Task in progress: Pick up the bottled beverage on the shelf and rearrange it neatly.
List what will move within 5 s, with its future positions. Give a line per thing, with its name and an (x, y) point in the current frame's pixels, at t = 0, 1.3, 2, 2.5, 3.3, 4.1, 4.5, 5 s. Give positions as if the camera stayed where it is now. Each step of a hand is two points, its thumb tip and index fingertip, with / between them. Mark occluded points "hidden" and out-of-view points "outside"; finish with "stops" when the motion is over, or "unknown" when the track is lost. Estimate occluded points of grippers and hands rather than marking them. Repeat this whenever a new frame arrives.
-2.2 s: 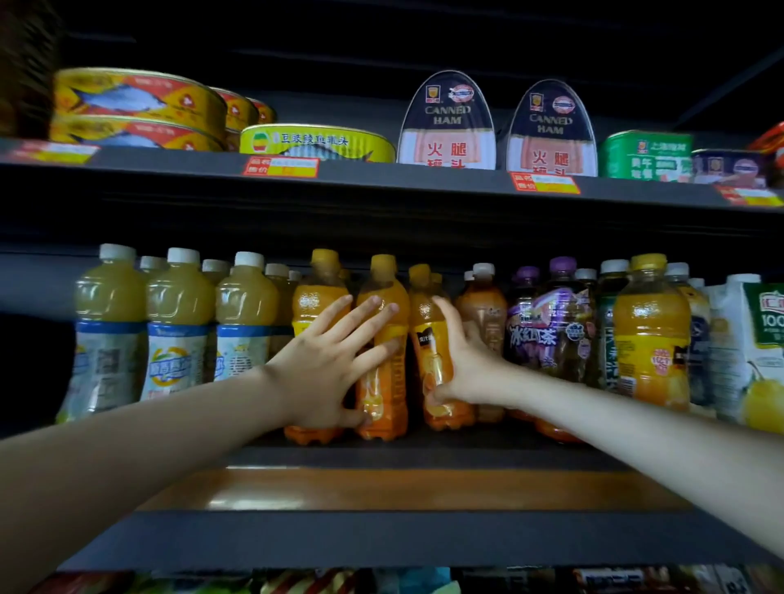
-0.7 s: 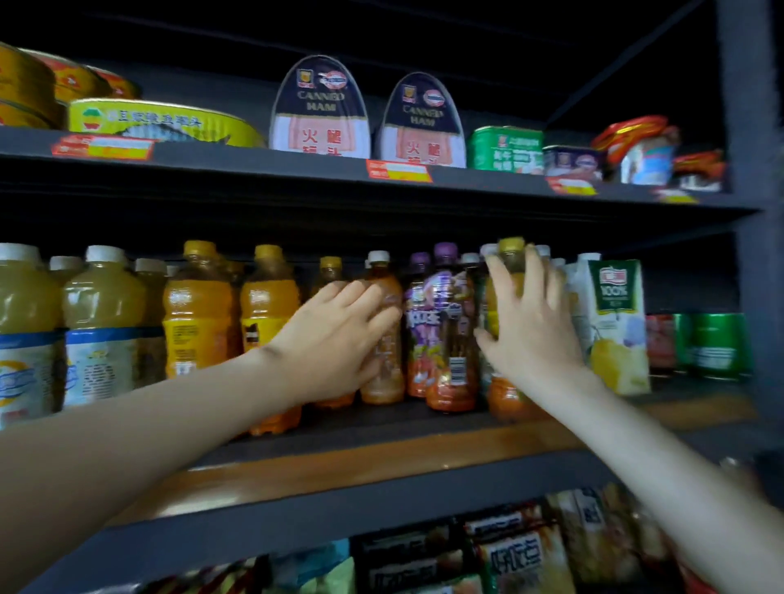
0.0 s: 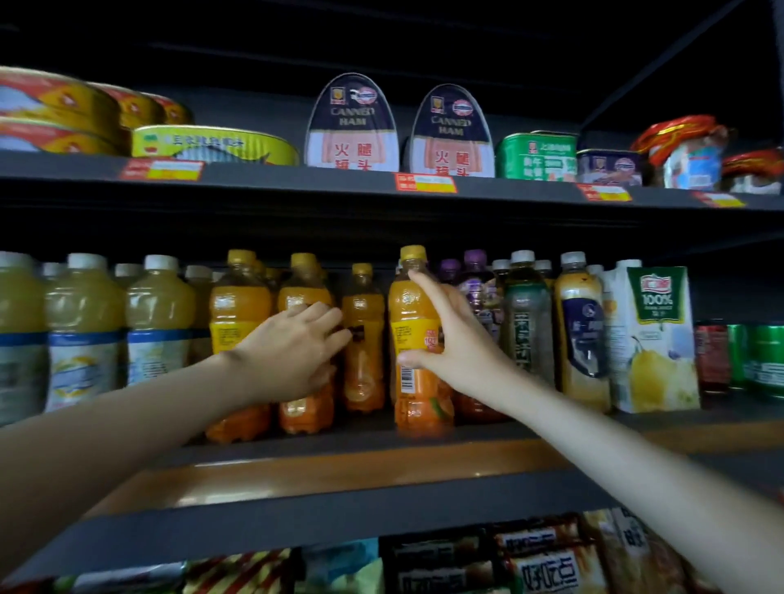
orange juice bottle with yellow cap: (305, 343) (307, 341) (410, 308) hidden hidden hidden hidden hidden
orange juice bottle with yellow cap: (419, 342) (374, 335) stops
left hand: (327, 377)/(342, 335) (238, 359)/(250, 299) (398, 449)/(349, 308) unknown
right hand: (397, 355)/(407, 267) (276, 331)/(280, 263) (325, 385)/(430, 178) unknown

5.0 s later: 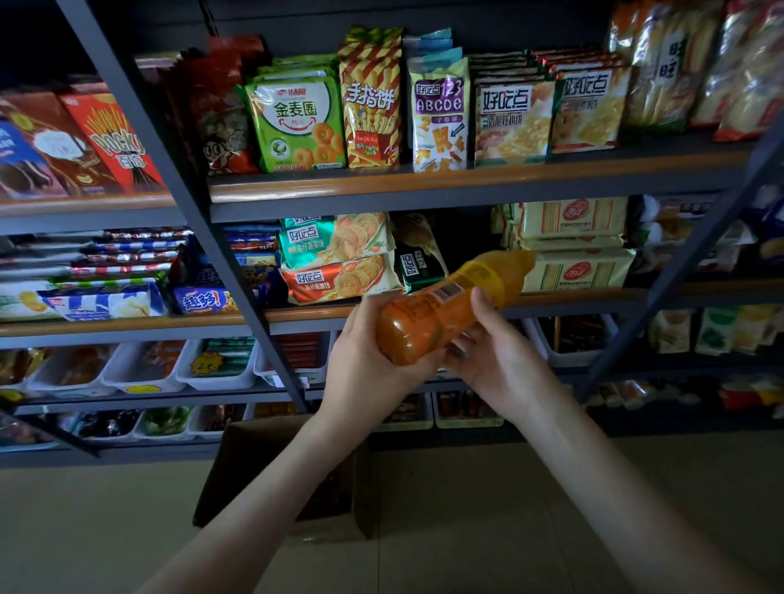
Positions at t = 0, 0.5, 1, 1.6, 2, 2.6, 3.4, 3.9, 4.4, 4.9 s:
orange juice bottle with yellow cap: (451, 306) (453, 298) (502, 155) outside outside outside outside stops
orange juice bottle with yellow cap: outside outside outside outside outside outside outside outside outside (501, 253)
left hand: (449, 354)/(405, 293) (459, 341)/(430, 262) (446, 211)/(452, 162) outside outside outside outside outside outside (542, 250)/(523, 243)
right hand: (472, 290)/(439, 293) (466, 277)/(447, 290) (475, 176)/(499, 138) outside outside outside outside outside outside (534, 231)/(528, 166)

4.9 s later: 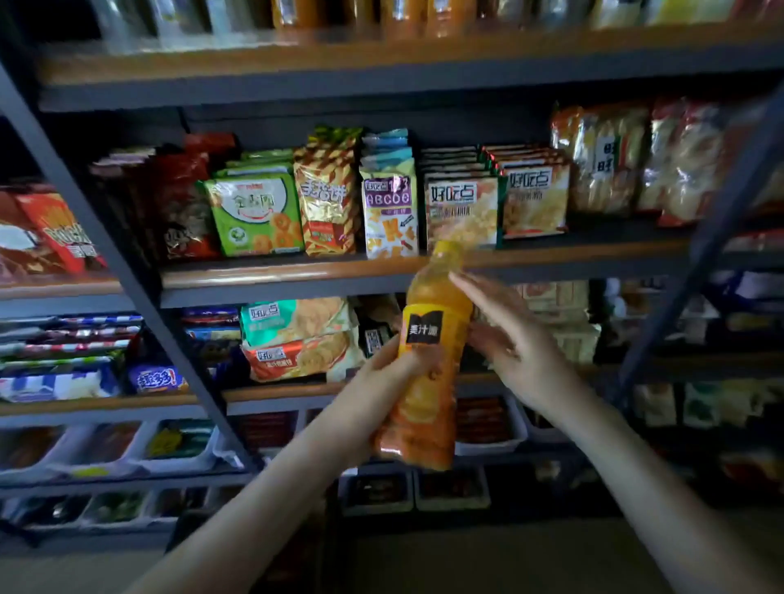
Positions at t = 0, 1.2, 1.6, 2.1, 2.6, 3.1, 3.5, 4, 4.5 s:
orange juice bottle with yellow cap: (430, 355) (358, 405) (340, 405) (373, 365) (366, 354) (384, 323) (489, 106) outside outside
left hand: (459, 364)/(449, 347) (366, 408)/(356, 366) (331, 361)/(330, 365) (323, 364)/(332, 417) (364, 396)/(327, 368) (354, 389)/(329, 338) (327, 215)/(328, 166) outside outside
right hand: (465, 331)/(449, 271) (345, 440)/(346, 376) (376, 411)/(347, 355) (336, 417)/(358, 355) (362, 359)/(363, 345) (363, 335)/(363, 322) (423, 167)/(468, 114) outside outside

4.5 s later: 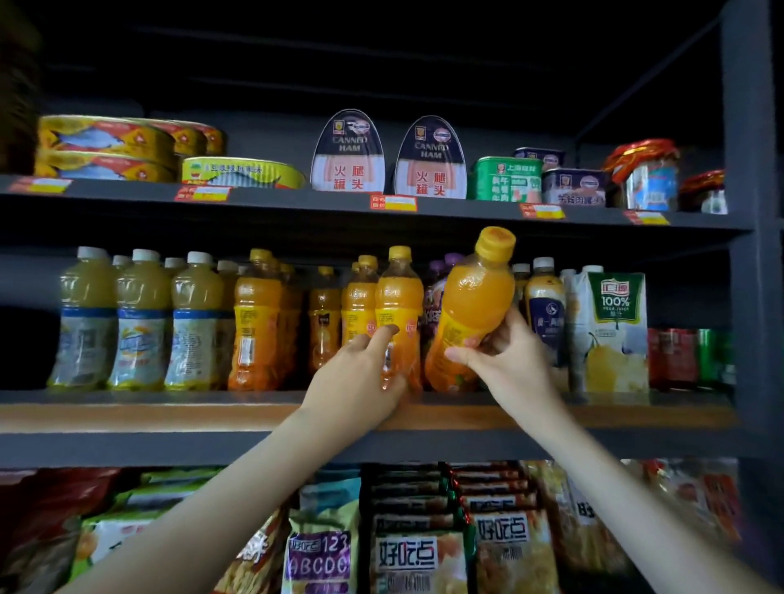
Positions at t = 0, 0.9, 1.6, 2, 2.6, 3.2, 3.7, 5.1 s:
orange juice bottle with yellow cap: (469, 314) (453, 326) stops
orange juice bottle with yellow cap: (323, 321) (323, 321) (323, 321) (313, 320) (288, 314) (321, 324) outside hidden
left hand: (407, 361)/(401, 313) (241, 338)/(250, 284) (255, 349)/(260, 288) (255, 347)/(260, 285) (236, 351)/(237, 292) (327, 420)/(308, 321) outside unknown
right hand: (443, 353)/(469, 310) (298, 327)/(293, 261) (308, 330)/(305, 282) (296, 310)/(303, 274) (292, 317)/(286, 269) (296, 378)/(341, 264) outside unknown

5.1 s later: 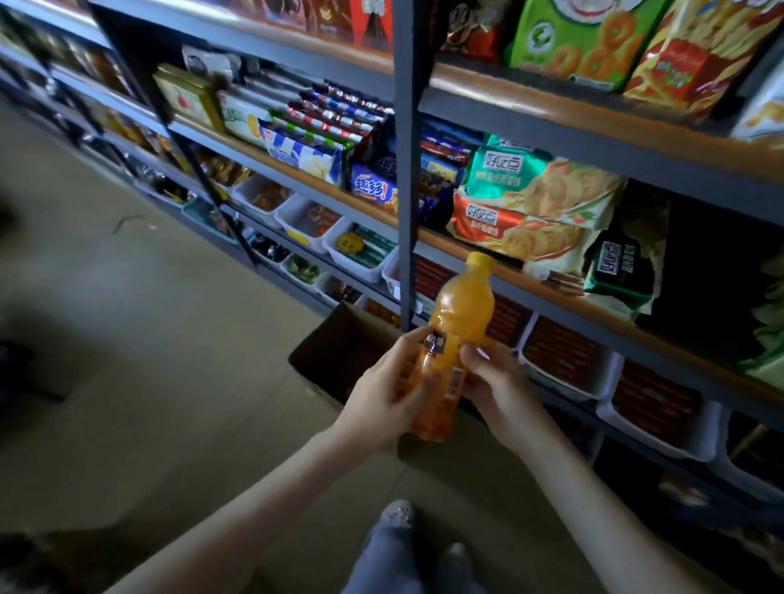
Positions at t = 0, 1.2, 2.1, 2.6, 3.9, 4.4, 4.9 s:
orange juice bottle with yellow cap: (451, 345) (367, 379) (350, 339) hidden hidden hidden hidden
left hand: (444, 370)/(441, 327) (352, 388)/(346, 373) (379, 246)/(377, 231) unknown
right hand: (455, 340)/(442, 334) (370, 389)/(378, 373) (389, 258)/(391, 228) unknown

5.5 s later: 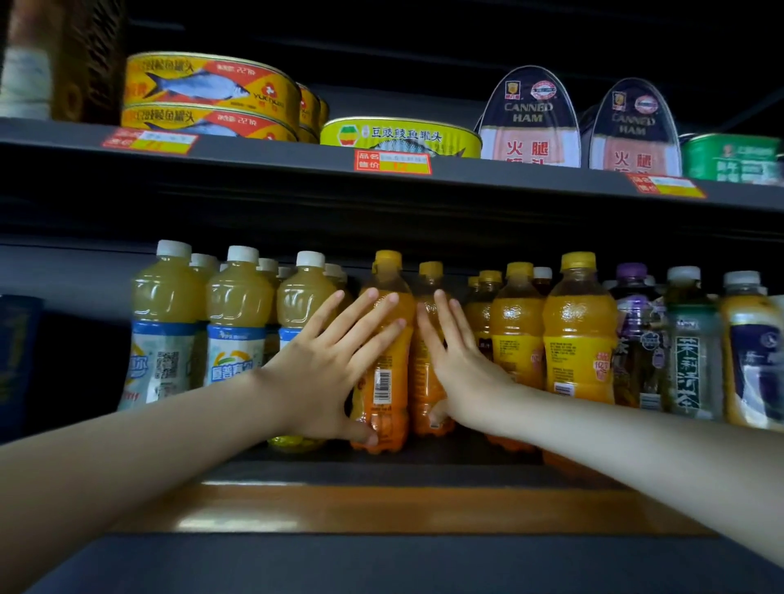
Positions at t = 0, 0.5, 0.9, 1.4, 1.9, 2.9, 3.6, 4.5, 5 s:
orange juice bottle with yellow cap: (383, 353) (383, 353) (383, 353) (383, 353) (383, 353) (383, 352) (587, 340) hidden hidden
orange juice bottle with yellow cap: (579, 358) (579, 358) (579, 358) (461, 355) (432, 352) (431, 338) (431, 338) hidden hidden
left hand: (380, 435)/(389, 314) (380, 440)/(390, 317) (386, 423)/(391, 324) (341, 396)/(356, 311) (339, 406)/(365, 325) (316, 403)/(325, 316) (525, 439)/(495, 316) unknown
right hand: (432, 406)/(421, 297) (439, 389)/(422, 301) (546, 376)/(576, 276) (436, 376)/(460, 270) (426, 410)/(418, 295) (347, 356)/(393, 313) (508, 399)/(561, 292) outside unknown

